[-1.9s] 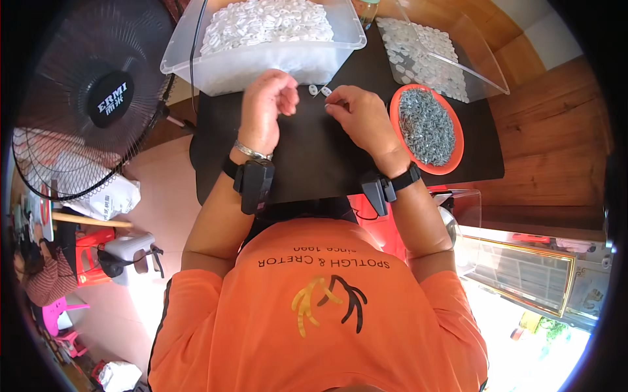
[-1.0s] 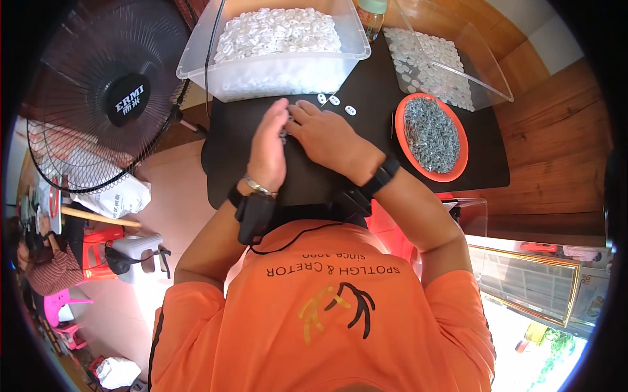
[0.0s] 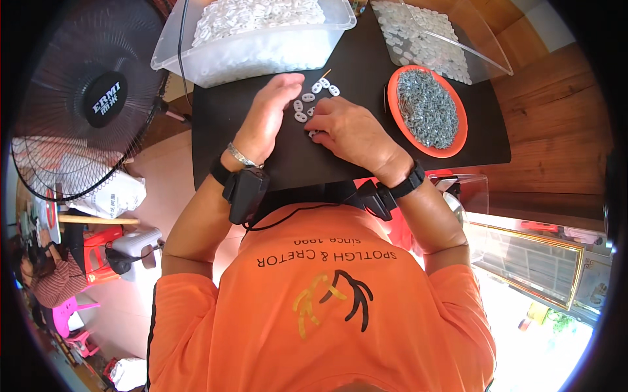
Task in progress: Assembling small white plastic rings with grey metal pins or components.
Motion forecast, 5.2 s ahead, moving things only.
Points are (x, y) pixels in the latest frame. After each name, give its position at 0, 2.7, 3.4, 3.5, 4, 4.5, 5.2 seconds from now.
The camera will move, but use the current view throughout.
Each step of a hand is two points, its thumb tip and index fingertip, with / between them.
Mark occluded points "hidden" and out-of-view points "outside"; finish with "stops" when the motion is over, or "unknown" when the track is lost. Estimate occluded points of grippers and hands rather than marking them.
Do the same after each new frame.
white oval plastic piece: (313, 133) (336, 121) (412, 120) (428, 120) (433, 114) (432, 99) (435, 121)
left hand: (295, 86)/(309, 80) (334, 114)/(338, 127) (414, 117)/(410, 116) (431, 117)/(427, 116) (438, 114)/(434, 119) (433, 93)/(432, 103) (440, 120)/(435, 123)
right hand: (319, 136)/(314, 128) (435, 110)/(431, 111) (446, 102)/(440, 109) (448, 99)/(441, 107) (440, 108)/(434, 113) (439, 109)/(435, 107) (444, 109)/(439, 114)

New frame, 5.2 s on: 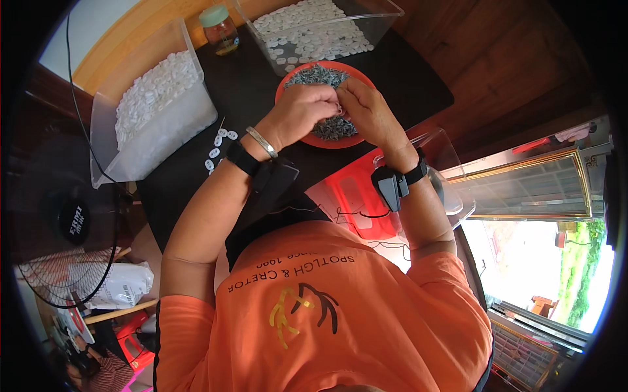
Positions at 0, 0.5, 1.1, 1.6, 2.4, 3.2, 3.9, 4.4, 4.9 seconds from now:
white oval plastic piece: (339, 109) (325, 87) (322, 89) (325, 93) (262, 151) (213, 173) (215, 177) (190, 185) (187, 184)
small grey metal pin: hidden hidden hidden (334, 91) (273, 139) (214, 167) (214, 175) (189, 178) (187, 178)
left hand: (335, 107)/(334, 112) (315, 84)/(322, 93) (314, 85)/(320, 92) (320, 88)/(322, 99) (256, 150)/(260, 161) (209, 177)/(212, 182) (210, 179)/(215, 183) (187, 185)/(193, 194) (183, 185)/(193, 190)
right hand: (339, 93)/(339, 100) (337, 84)/(333, 97) (329, 90)/(328, 101) (342, 92)/(340, 88) (281, 139)/(281, 140) (221, 165)/(223, 166) (221, 173)/(221, 171) (224, 150)/(222, 144) (223, 174)/(223, 165)

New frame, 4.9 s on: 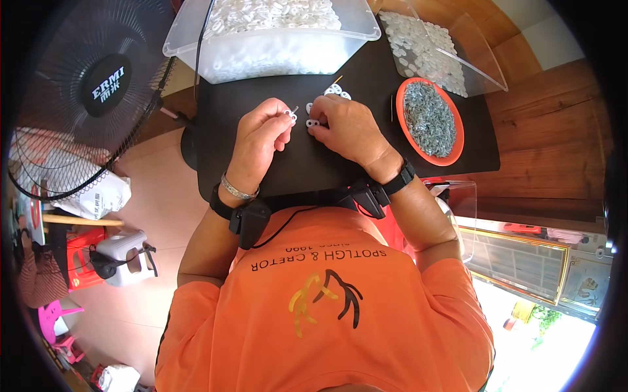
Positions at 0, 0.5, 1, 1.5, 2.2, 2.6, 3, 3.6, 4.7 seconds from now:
white oval plastic piece: (291, 116) (300, 119) (319, 119) (311, 116) (316, 127) (317, 128) (322, 128) (332, 132) (333, 141)
white oval plastic piece: (312, 123) (315, 121) (334, 117) (327, 111) (327, 115) (321, 120) (328, 120) (338, 126) (339, 139)
small grey metal pin: (295, 110) (304, 112) (316, 114) (307, 112) (314, 121) hidden hidden hidden hidden
left hand: (288, 113)/(292, 126) (295, 117)/(299, 129) (311, 115)/(318, 128) (305, 115)/(312, 124) (314, 125)/(314, 136) (313, 125)/(315, 135) (317, 123)/(319, 134) (328, 122)/(329, 137) (320, 129)/(325, 144)
right hand: (315, 127)/(319, 118) (318, 128)/(320, 116) (337, 114)/(331, 107) (334, 113)/(331, 109) (330, 120)/(326, 111) (324, 126)/(320, 115) (317, 139)/(323, 117) (325, 139)/(333, 118) (335, 146)/(337, 138)

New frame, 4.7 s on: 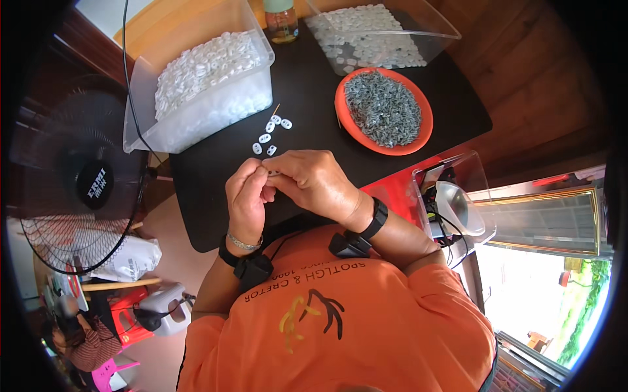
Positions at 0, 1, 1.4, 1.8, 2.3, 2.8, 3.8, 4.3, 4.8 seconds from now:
white oval plastic piece: (272, 150) (271, 144) (262, 153) (258, 168) (269, 169) (273, 166) (281, 166) stops
left hand: (259, 167)/(271, 178) (227, 167)/(239, 172) (243, 166)/(255, 171) (255, 170)/(266, 181) (263, 167)/(271, 180) (267, 165)/(273, 178) (276, 165)/(280, 177) unknown
right hand: (273, 180)/(271, 172) (275, 146)/(275, 144) (266, 154)/(268, 150) (268, 169)/(264, 165) (340, 120)/(339, 111) (357, 103)/(358, 98) (363, 110)/(363, 106) (363, 109)/(363, 107) (375, 94)/(381, 95)

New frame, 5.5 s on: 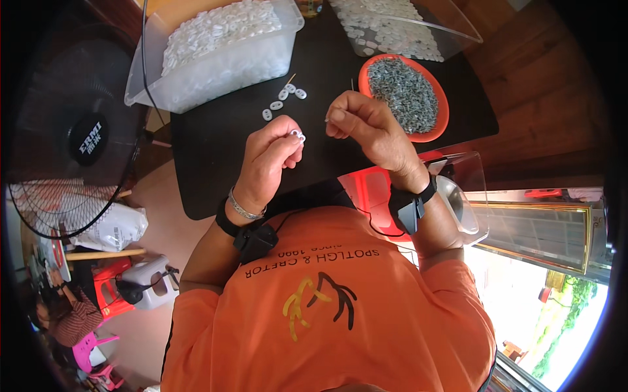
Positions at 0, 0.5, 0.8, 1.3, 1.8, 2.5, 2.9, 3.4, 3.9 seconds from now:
white oval plastic piece: (298, 135) (292, 139) (293, 141) (293, 143) (278, 143) (267, 144) (273, 153) (253, 143) hidden
small grey metal pin: (327, 120) (296, 134) (297, 138) (295, 143) (281, 139) (269, 142) (272, 151) (255, 137) hidden
left hand: (295, 134)/(299, 147) (289, 138)/(292, 151) (290, 141)/(291, 153) (291, 145)/(289, 154) (274, 144)/(274, 158) (262, 146)/(267, 156) (268, 153)/(273, 161) (250, 144)/(256, 155) unknown
right hand: (334, 114)/(331, 121) (302, 132)/(302, 134) (302, 133)/(303, 136) (301, 138)/(302, 139) (288, 141)/(287, 140) (273, 141)/(271, 140) (274, 144)/(280, 146) (302, 95)/(305, 82) (308, 95)/(311, 89)

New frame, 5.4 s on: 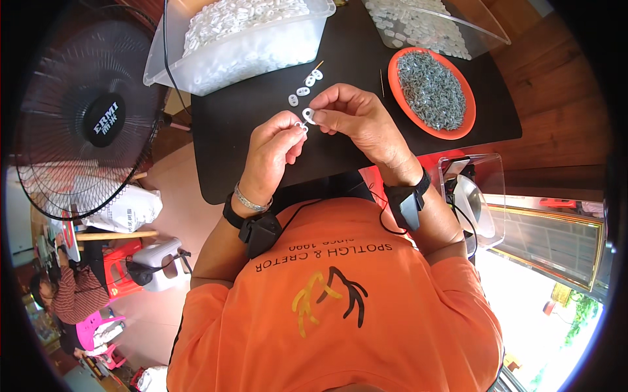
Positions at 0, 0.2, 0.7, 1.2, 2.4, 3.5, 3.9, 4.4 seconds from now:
white oval plastic piece: (302, 127) (303, 130) (307, 128) (316, 132) (319, 133) (312, 128) outside hidden
white oval plastic piece: (309, 116) (304, 122) (309, 120) (318, 123) (321, 128) (312, 126) outside hidden
left hand: (299, 127)/(301, 140) (300, 128)/(301, 142) (301, 123)/(308, 137) (310, 119)/(320, 134) (307, 123)/(318, 138) (294, 122)/(310, 134) (260, 119)/(279, 125) (255, 125)/(272, 131)
right hand: (317, 116)/(312, 108) (313, 122)/(309, 114) (307, 139)/(312, 118) (315, 140)/(314, 115) (313, 145)/(312, 117) (314, 131)/(311, 112) outside (316, 84)/(309, 78)

